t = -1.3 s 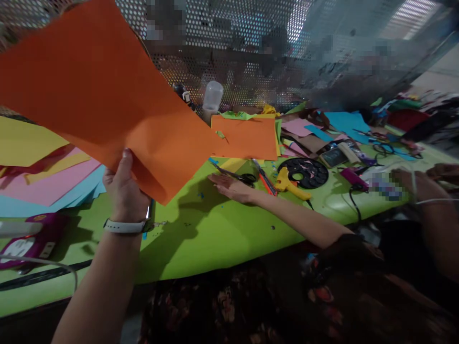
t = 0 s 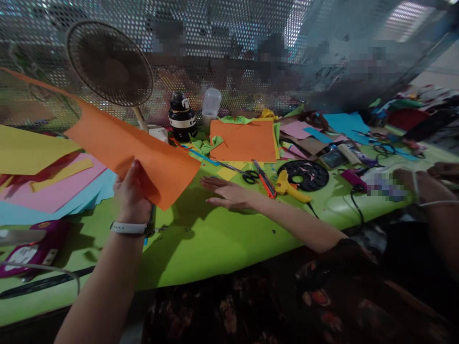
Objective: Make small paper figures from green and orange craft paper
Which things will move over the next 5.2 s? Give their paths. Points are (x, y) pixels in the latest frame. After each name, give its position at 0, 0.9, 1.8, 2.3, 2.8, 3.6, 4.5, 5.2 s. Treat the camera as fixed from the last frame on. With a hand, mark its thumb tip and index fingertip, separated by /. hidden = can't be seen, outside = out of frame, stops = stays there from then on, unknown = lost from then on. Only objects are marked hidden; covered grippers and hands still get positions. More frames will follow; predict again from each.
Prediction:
orange paper sheet: (133, 153) (219, 204) (213, 214) (215, 197) (217, 190) stops
left hand: (143, 162)/(136, 159) (198, 205)/(197, 204) (195, 199)/(192, 191) (183, 175)/(195, 184) (196, 184)/(196, 175) (194, 179)/(190, 170) (194, 181)/(191, 173) (191, 182)/(191, 174)
right hand: (208, 203)/(199, 183) (252, 207)/(242, 200) (243, 221)/(236, 221) (236, 198)/(234, 198) (239, 171)/(238, 165) (239, 166)/(239, 173) (240, 166)/(244, 177) (241, 168)/(239, 172)

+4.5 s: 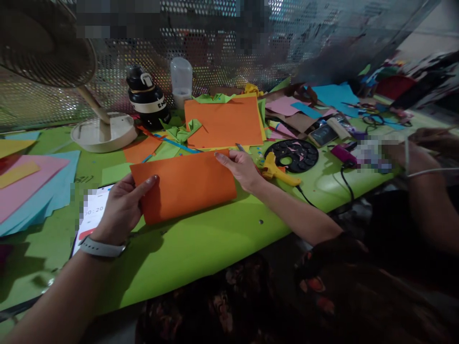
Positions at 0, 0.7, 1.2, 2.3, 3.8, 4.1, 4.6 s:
orange paper sheet: (186, 186) (185, 186) (192, 192) (193, 201) (196, 206) (195, 203) (202, 202)
left hand: (159, 178)/(156, 167) (155, 179)/(157, 169) (159, 185)/(161, 180) (168, 194)/(176, 188) (208, 217)/(188, 192) (209, 217)/(188, 193) (200, 228)/(190, 190)

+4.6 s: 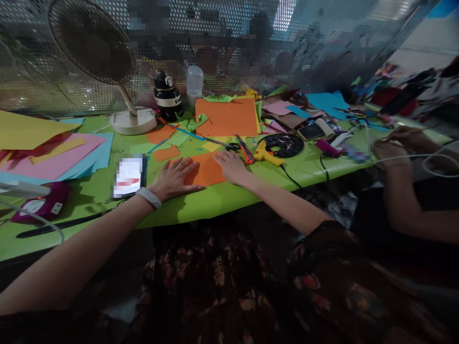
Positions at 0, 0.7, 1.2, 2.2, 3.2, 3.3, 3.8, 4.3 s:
small orange paper scrap: (166, 153) (166, 153) (166, 153) (160, 151) (179, 137) stops
left hand: (202, 188)/(196, 163) (199, 185)/(196, 160) (199, 187)/(195, 162) (186, 167)/(178, 151) (206, 180)/(202, 162) (204, 179)/(202, 163) (201, 177)/(200, 162) (185, 177)/(172, 163)
right hand: (225, 166)/(215, 155) (203, 150)/(207, 143) (194, 161)/(192, 152) (197, 179)/(193, 164) (203, 176)/(197, 163) stops

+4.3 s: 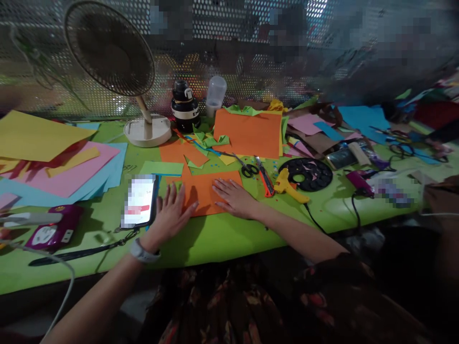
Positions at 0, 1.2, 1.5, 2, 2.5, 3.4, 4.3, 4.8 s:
red utility knife: (264, 177) (264, 177) (264, 177) (264, 177) (264, 177) (264, 177) (264, 177) (274, 164)
yellow glue gun: (288, 186) (288, 186) (288, 186) (288, 186) (288, 186) (285, 178) (314, 182) (314, 182)
left hand: (197, 207)/(185, 187) (211, 189)/(210, 174) (213, 198)/(216, 183) (212, 212)/(216, 188) (195, 215)/(199, 189) (216, 217)/(224, 194) (221, 218)/(228, 195) (221, 225)/(229, 198)
right hand: (216, 204)/(211, 187) (214, 205)/(211, 191) (214, 203)/(210, 188) (221, 201)/(216, 187) (235, 199)/(230, 185) (300, 195)/(289, 182) (279, 182)/(283, 166) (278, 177)/(276, 166)

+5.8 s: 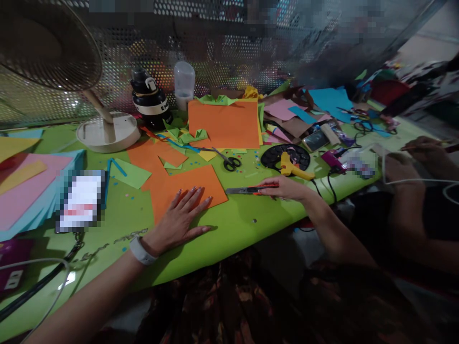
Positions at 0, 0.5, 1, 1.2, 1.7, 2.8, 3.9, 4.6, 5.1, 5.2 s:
red utility knife: (251, 190) (251, 189) (248, 192) (245, 192) (244, 195) (238, 200) (243, 201) (233, 203) (229, 206) (229, 209)
right hand: (260, 192)/(254, 190) (260, 191)/(254, 190) (255, 197)/(247, 188) (253, 195)/(243, 187) (254, 199)/(244, 190) (243, 207)/(235, 194) (247, 206)/(240, 197) (238, 209)/(230, 200) (234, 212)/(226, 203) (233, 214)/(225, 204)

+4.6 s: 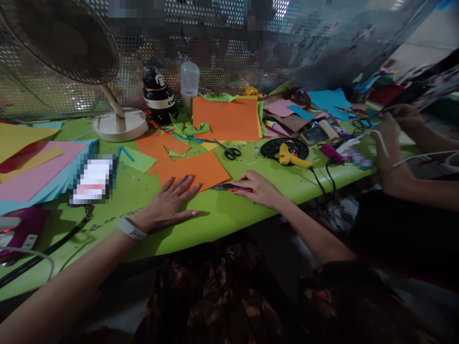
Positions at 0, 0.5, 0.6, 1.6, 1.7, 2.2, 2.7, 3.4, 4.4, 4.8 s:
red utility knife: (233, 187) (229, 189) (229, 192) (224, 194) (221, 192) (216, 195) (208, 198) (198, 202) (245, 156) (254, 162)
right hand: (238, 192)/(230, 184) (233, 195)/(226, 187) (233, 196)/(226, 188) (228, 197)/(221, 190) (226, 198)/(219, 190) (221, 200)/(214, 192) (214, 202)/(208, 194) (205, 206)/(199, 197) (243, 163)/(243, 154) (215, 196)/(209, 185)

